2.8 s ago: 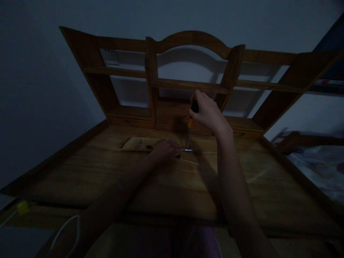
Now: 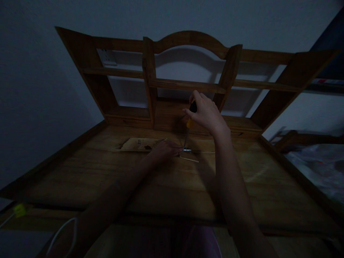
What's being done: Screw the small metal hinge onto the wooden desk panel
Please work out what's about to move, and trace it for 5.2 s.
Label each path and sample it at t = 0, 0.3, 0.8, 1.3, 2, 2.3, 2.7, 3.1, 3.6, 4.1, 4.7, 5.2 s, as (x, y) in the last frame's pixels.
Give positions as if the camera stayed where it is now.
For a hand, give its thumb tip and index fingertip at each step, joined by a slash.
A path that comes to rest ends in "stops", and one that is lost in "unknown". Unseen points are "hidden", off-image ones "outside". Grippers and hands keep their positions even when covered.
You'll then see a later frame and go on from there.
black and orange screwdriver: (189, 123) (189, 120) (202, 115) (204, 115) (202, 116) (200, 115) (202, 115) (203, 115) (199, 117) stops
left hand: (179, 153)/(183, 151) (179, 154)/(185, 151) (183, 153)/(189, 152) (182, 151)/(183, 153) (184, 153)/(183, 152) (183, 151)/(185, 152) (183, 151)/(183, 152) (183, 151)/(183, 151) (183, 152)/(183, 151) (182, 152)/(184, 152) (184, 150)/(182, 150) (182, 146)/(183, 145)
right hand: (188, 111)/(188, 103) (191, 109)/(188, 102) (205, 100)/(202, 92) (207, 99)/(205, 92) (204, 100)/(201, 92) (203, 101)/(200, 93) (204, 100)/(201, 92) (205, 100)/(201, 92) (200, 101)/(198, 95) (201, 101)/(199, 94) stops

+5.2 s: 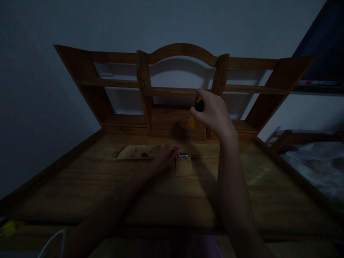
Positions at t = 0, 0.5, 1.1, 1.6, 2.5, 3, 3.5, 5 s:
black and orange screwdriver: (193, 123) (194, 128) (200, 125) (205, 126) (194, 135) (193, 134) (194, 135) (191, 131)
right hand: (195, 108)/(192, 103) (194, 114)/(193, 111) (199, 111)/(200, 109) (203, 111)/(203, 109) (196, 124)/(196, 121) (193, 123)/(194, 121) (195, 124)/(195, 121) (191, 120)/(190, 111)

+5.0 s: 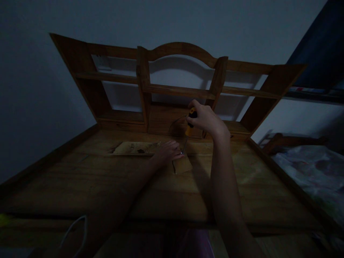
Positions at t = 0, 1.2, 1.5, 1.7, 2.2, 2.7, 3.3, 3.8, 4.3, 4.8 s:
black and orange screwdriver: (188, 130) (189, 130) (188, 130) (188, 130) (188, 131) (188, 132) (189, 130) (194, 128) (198, 128) (200, 128)
right hand: (189, 118)/(188, 109) (187, 119)/(189, 114) (186, 119)/(187, 114) (186, 118)/(188, 112) (186, 120)/(187, 115) (187, 122)/(186, 116) (188, 120)/(189, 114) (194, 117)/(194, 112) (199, 116)/(199, 111) (201, 115)/(202, 112)

